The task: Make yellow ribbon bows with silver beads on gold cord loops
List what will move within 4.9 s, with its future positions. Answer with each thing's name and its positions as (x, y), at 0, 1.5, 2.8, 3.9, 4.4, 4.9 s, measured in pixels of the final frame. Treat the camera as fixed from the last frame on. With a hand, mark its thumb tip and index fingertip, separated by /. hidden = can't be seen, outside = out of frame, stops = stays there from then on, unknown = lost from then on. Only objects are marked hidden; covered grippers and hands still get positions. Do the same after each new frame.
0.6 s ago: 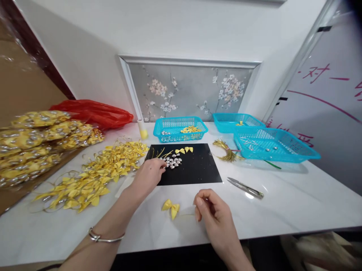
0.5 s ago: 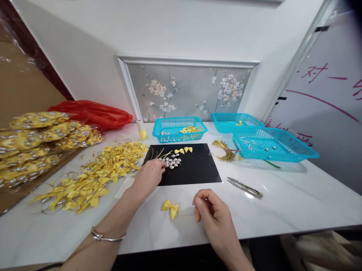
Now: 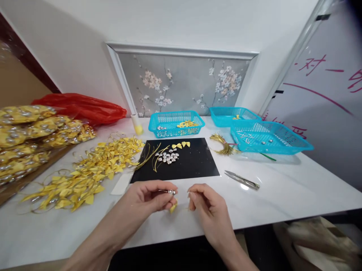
yellow ribbon bow: (173, 206) (161, 209) (156, 210) stops
silver bead: (171, 192) (162, 208) hidden (162, 222) (161, 220) (162, 223)
needle with yellow thread: (188, 193) (176, 208) (190, 237) (173, 214) (172, 211) (171, 211)
left hand: (174, 193)/(176, 191) (166, 209)/(169, 207) (160, 212)/(158, 219) (159, 218)/(169, 219) (158, 217)/(165, 214) (156, 217)/(164, 214)
right hand: (193, 193)/(187, 197) (189, 206)/(178, 213) (210, 210)/(208, 210) (189, 217)/(173, 219) (187, 216)/(173, 210) (187, 218)/(172, 214)

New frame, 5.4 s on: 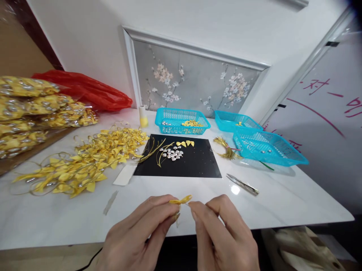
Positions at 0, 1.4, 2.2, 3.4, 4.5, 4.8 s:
yellow ribbon bow: (181, 201) (182, 209) (185, 217) (180, 230) (173, 223) (171, 222)
silver bead: hidden hidden (178, 226) (169, 236) (168, 233) (169, 227)
needle with yellow thread: (187, 204) hidden hidden (202, 184) (179, 216) (180, 215)
left hand: (168, 213)/(177, 208) (161, 227)/(179, 223) (176, 224)/(182, 234) (174, 242)/(171, 237) (170, 235)/(167, 235) (172, 226)/(168, 229)
right hand: (202, 213)/(189, 208) (195, 213)/(186, 221) (187, 212)/(188, 214) (218, 170)/(219, 178) (184, 217)/(179, 235) (179, 224)/(173, 236)

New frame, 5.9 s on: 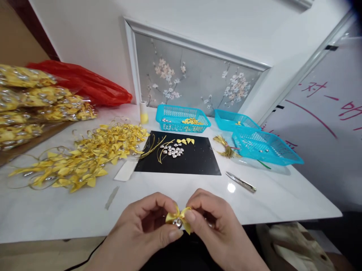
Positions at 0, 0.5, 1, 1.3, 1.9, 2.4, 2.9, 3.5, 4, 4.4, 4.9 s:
yellow ribbon bow: (180, 217) (177, 213) (177, 220) (175, 225) (179, 212) (186, 199) (179, 192) stops
silver bead: (178, 224) (178, 223) (175, 225) (171, 230) (177, 211) (180, 202) (177, 198) stops
gold cord: (158, 152) (158, 152) (158, 152) (158, 152) (158, 152) (158, 152) (158, 152) (158, 152) (164, 138) (170, 145) (198, 196)
needle with yellow thread: (206, 183) (210, 185) (213, 187) (201, 192) (211, 180) (221, 169) (203, 177) (203, 185) (202, 190) (204, 188) hidden
left hand: (183, 226)/(176, 219) (178, 224)/(177, 199) (177, 227)/(180, 219) (178, 229)/(174, 216) (175, 215)/(177, 199) (179, 196)/(187, 200) (171, 193)/(181, 197) (161, 141)/(159, 138) (163, 151)/(161, 145) (173, 145)/(170, 146) (197, 198)/(194, 195)
right hand: (187, 211)/(187, 227) (186, 211)/(186, 227) (220, 180)/(212, 180) (207, 186)/(202, 183) (195, 203)/(181, 211) (227, 173)/(217, 166) (212, 180)/(201, 175) (211, 181)/(201, 183) (211, 180)/(200, 184) (210, 178)/(199, 177) (197, 170)/(188, 172)

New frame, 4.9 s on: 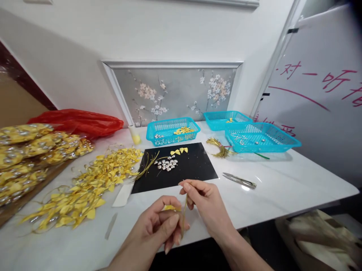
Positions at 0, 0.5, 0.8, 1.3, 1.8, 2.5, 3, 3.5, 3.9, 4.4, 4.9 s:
gold cord: (184, 211) (188, 231) (181, 217) (175, 226) (174, 229) (174, 232) (174, 232) (177, 243) (176, 247) (173, 229) (173, 230)
left hand: (183, 213)/(183, 210) (174, 230)/(193, 229) (182, 221)/(187, 237) (176, 225)/(175, 253) (173, 230)/(169, 256) (168, 234)/(168, 240) (172, 233)/(172, 215) (167, 230)/(179, 230) (166, 231)/(177, 237) (162, 218)/(164, 234) (163, 214)/(168, 229)
right hand: (182, 184)/(177, 187) (180, 187)/(173, 190) (182, 199)/(172, 197) (185, 220)/(165, 210) (186, 222)/(164, 217) (180, 227)/(165, 228) (184, 226)/(173, 239) (183, 224)/(175, 240) (180, 228)/(174, 242) (183, 205)/(180, 215) (182, 212)/(177, 221)

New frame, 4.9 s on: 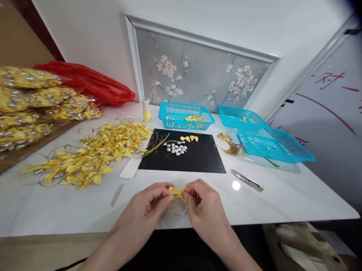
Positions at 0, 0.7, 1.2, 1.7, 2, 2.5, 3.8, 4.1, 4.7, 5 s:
yellow ribbon bow: (177, 193) (177, 197) (178, 198) (180, 197) (178, 198) (175, 200) (175, 204) (178, 201) stops
gold cord: (178, 209) (177, 212) (177, 217) (176, 217) (176, 217) (174, 219) (159, 221) (164, 225) (163, 218) (162, 218)
needle with yellow thread: hidden hidden hidden hidden hidden hidden (165, 229) (185, 206) (181, 203) (181, 203)
left hand: (174, 192)/(176, 207) (172, 199)/(178, 210) (171, 202)/(177, 199) (169, 203)/(177, 205) (171, 203)/(175, 201) (176, 201)/(168, 190) (171, 202)/(163, 199) (172, 208)/(160, 201) (165, 209)/(158, 199) (166, 209)/(161, 197)
right hand: (189, 195)/(184, 202) (186, 201)/(179, 208) (186, 203)/(180, 214) (188, 203)/(181, 213) (189, 202)/(179, 213) (189, 204)/(176, 211) (171, 226)/(156, 235) (196, 213)/(181, 212) (196, 212)/(180, 205) (197, 210)/(180, 204)

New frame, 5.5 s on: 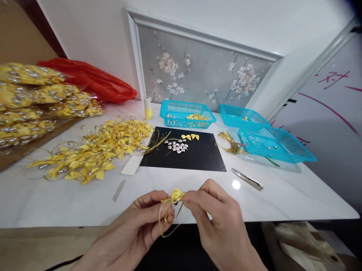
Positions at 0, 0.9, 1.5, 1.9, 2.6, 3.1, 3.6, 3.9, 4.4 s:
silver bead: (175, 202) (174, 205) (176, 206) (175, 205) (176, 202) (177, 204) (177, 202) (177, 205) (177, 213)
gold cord: (164, 217) (163, 221) (165, 220) (165, 220) (167, 217) (168, 218) (168, 218) (168, 220) (167, 226)
left hand: (168, 209)/(162, 197) (176, 211)/(167, 204) (176, 211)/(171, 204) (175, 208)/(170, 207) (177, 203)/(173, 203) (177, 205)/(173, 203) (178, 209)/(172, 204) (176, 209)/(172, 206) (176, 215)/(170, 209)
right hand: (193, 199)/(177, 203) (188, 202)/(174, 207) (186, 199)/(175, 204) (183, 198)/(173, 208) (185, 194)/(177, 205) (187, 195)/(178, 201) (192, 197)/(176, 204) (193, 198)/(176, 204) (195, 202)/(174, 208)

